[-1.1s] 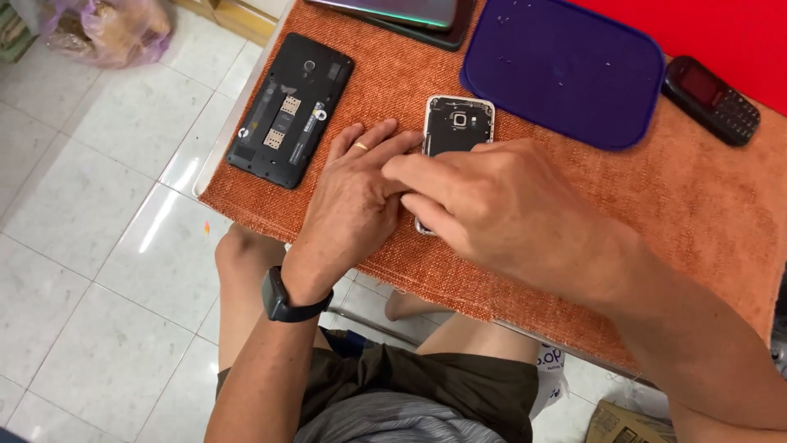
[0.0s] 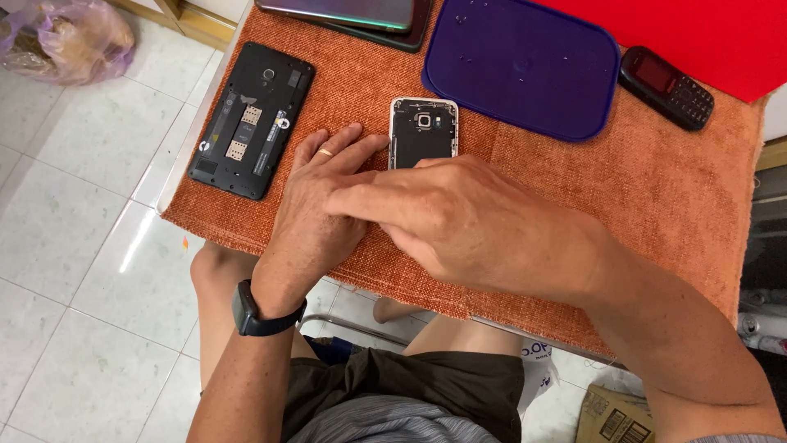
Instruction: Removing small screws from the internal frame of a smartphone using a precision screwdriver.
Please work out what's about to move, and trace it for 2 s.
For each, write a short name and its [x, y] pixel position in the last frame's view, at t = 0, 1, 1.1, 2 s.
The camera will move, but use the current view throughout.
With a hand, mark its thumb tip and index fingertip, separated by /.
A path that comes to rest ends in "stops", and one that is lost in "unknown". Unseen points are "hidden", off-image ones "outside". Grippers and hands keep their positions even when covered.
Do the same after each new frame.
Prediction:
left hand: [372, 182]/[391, 169] [372, 180]/[391, 174] [377, 179]/[390, 150] [377, 178]/[387, 158]
right hand: [376, 215]/[326, 196] [374, 206]/[336, 197] [366, 194]/[348, 191] [359, 208]/[330, 193]

